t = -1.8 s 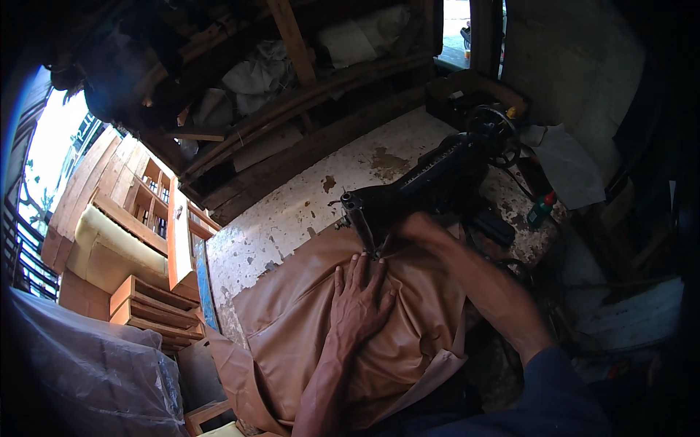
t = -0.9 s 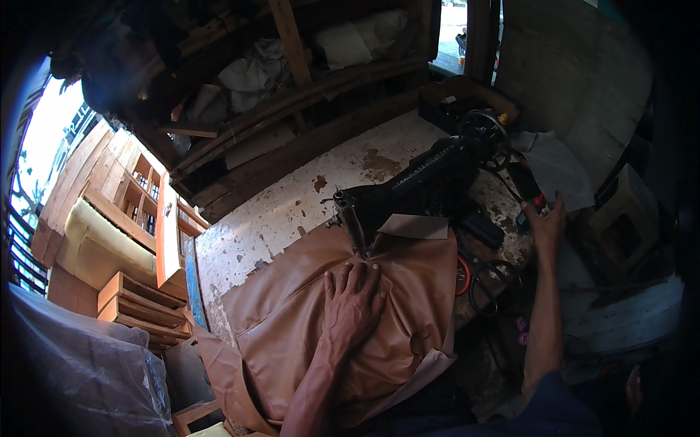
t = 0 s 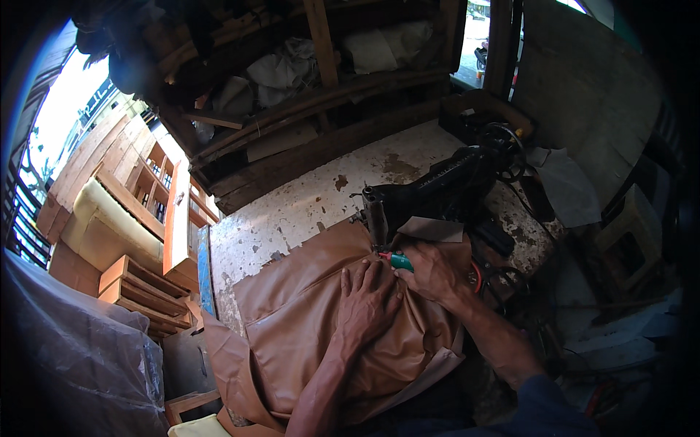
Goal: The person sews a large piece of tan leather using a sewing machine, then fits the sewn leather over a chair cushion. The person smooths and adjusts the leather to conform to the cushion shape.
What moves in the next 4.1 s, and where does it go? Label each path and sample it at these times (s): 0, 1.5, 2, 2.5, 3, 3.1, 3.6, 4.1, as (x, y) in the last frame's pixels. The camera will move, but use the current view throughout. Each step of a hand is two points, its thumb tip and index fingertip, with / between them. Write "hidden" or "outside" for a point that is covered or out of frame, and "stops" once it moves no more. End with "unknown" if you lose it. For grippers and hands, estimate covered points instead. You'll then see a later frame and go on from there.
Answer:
large tan leather piece: (334, 322) (332, 323) (337, 325) (340, 319) (343, 316) (343, 315) (348, 309) (348, 306)
small green bottle with red cap: (398, 261) (528, 224) (534, 226) stops
left hand: (399, 295)/(393, 274) (398, 301)/(397, 274) (394, 307)/(393, 277) (391, 303)/(390, 273) (385, 299)/(385, 270) (384, 300)/(385, 272) (373, 309)/(382, 281) (370, 305)/(382, 278)
right hand: (398, 271)/(401, 247) (532, 227)/(544, 212) (400, 290)/(397, 263) (398, 286)/(394, 257) (391, 277)/(385, 249) (388, 275)/(384, 248) (392, 289)/(381, 258) (392, 289)/(383, 254)

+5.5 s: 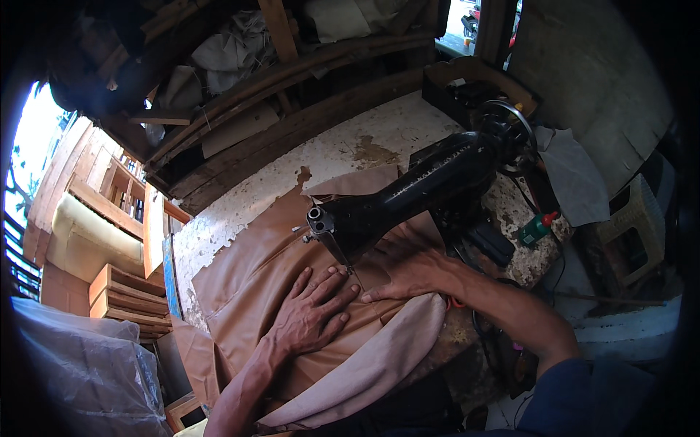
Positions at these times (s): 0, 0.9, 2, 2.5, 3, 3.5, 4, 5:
large tan leather piece: (312, 297) (294, 285) (298, 312) (279, 297) (299, 297) (300, 301) (296, 293) (298, 291)
left hand: (345, 316)/(355, 288) (345, 306)/(354, 280) (355, 366)/(361, 337) (325, 292)/(311, 275) (335, 289)/(323, 267) outside/(431, 408) (364, 350)/(375, 310) (362, 371)/(372, 318)
right hand: (367, 300)/(361, 245) (363, 281)/(368, 258) (414, 319)/(394, 292) (366, 251)/(353, 234) (418, 316)/(386, 305) (408, 331)/(382, 324) (407, 327)/(391, 324) (407, 324)/(400, 318)

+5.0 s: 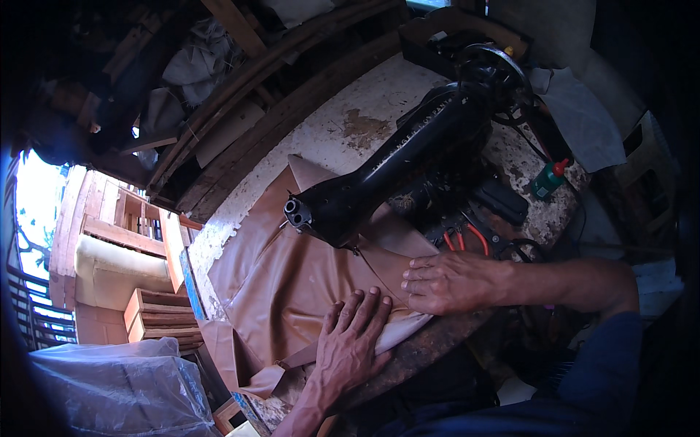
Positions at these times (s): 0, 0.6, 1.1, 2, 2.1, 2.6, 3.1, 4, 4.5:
large tan leather piece: (308, 282) (309, 279) (298, 273) (288, 262) (287, 262) (287, 260) (292, 260) (284, 264) (296, 263)
left hand: (385, 352)/(387, 297) (381, 342)/(382, 289) (371, 328)/(369, 276) (369, 312)/(357, 259) (385, 311)/(367, 260) (349, 281)/(347, 256) (350, 275)/(338, 251) (355, 277)/(345, 256) (370, 305)/(376, 280)
right hand: (424, 301)/(415, 294) (415, 289)/(405, 284) (408, 278)/(399, 271) (391, 264)/(383, 256) (395, 265)/(386, 259) (370, 260)/(367, 249) (370, 262)/(363, 247) (382, 259)/(371, 257) (398, 285)/(394, 278)

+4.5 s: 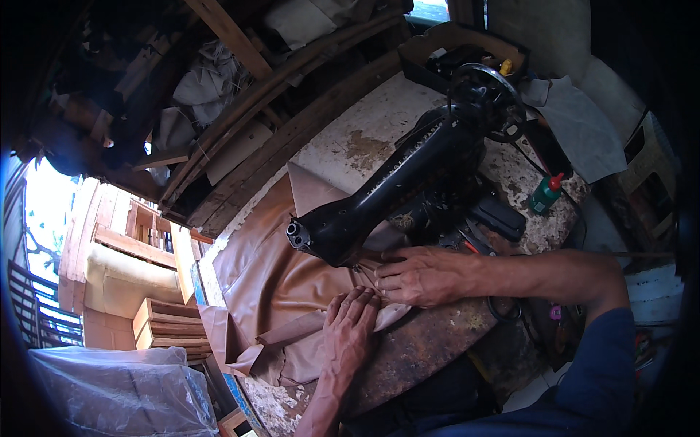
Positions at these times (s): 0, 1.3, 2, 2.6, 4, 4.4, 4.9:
large tan leather piece: (301, 279) (296, 286) (286, 281) (279, 273) (285, 267) (282, 257) (282, 260)
left hand: (372, 320)/(377, 296) (371, 323)/(379, 295) (370, 319)/(378, 293) (357, 303)/(367, 280) (352, 302)/(362, 282) (361, 319)/(370, 289) (363, 321)/(372, 291)
right hand: (399, 300)/(394, 293) (400, 300)/(400, 293) (402, 290)/(398, 287) (391, 281)/(383, 275) (398, 278)/(375, 279) (397, 280)/(379, 275) (403, 280)/(392, 279)

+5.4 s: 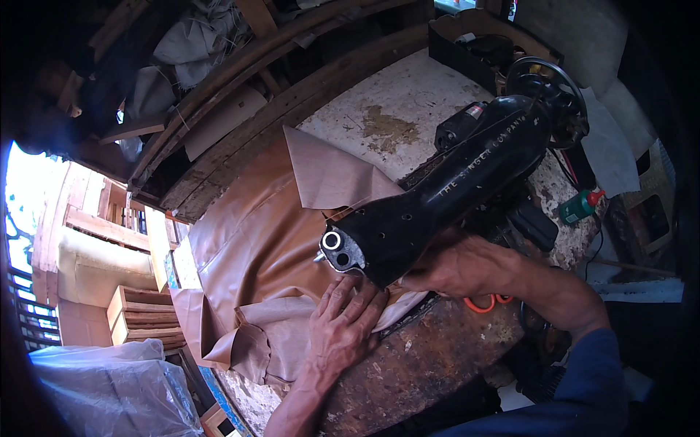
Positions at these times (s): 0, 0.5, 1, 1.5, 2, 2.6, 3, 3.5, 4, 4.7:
left hand: (368, 330)/(383, 291) (362, 313)/(375, 282) (360, 314)/(375, 285) (360, 314)/(376, 286) (344, 309)/(363, 280) (381, 329)/(386, 287) (363, 329)/(380, 285) (394, 338)/(393, 291) (387, 329)/(388, 282) (382, 315)/(385, 289)
right hand: (420, 283)/(399, 277) (408, 279)/(391, 270) (405, 284)/(388, 265) (408, 280)/(383, 261) (399, 287)/(387, 269) (427, 308)/(413, 293) (425, 311)/(407, 292) (429, 321)/(408, 295) (429, 310)/(407, 293) (425, 283)/(406, 276)

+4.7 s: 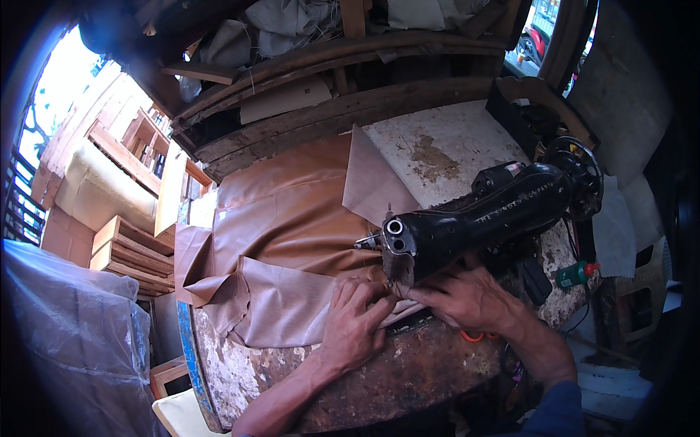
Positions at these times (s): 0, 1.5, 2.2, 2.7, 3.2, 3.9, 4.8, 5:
large tan leather piece: (295, 238) (310, 237) (313, 231) (312, 231) (308, 226) stops
left hand: (380, 320)/(392, 297) (370, 341)/(390, 316) (368, 339)/(393, 309) (364, 339)/(392, 308) (355, 328)/(389, 294) (368, 313)/(385, 287) (377, 316)/(385, 298) (378, 322)/(390, 297)
right hand: (427, 302)/(415, 290) (422, 324)/(412, 318) (419, 328)/(411, 320) (418, 329)/(414, 318) (415, 316)/(402, 303) (409, 299)/(395, 288) (390, 317)/(403, 309) (393, 322)/(400, 309)

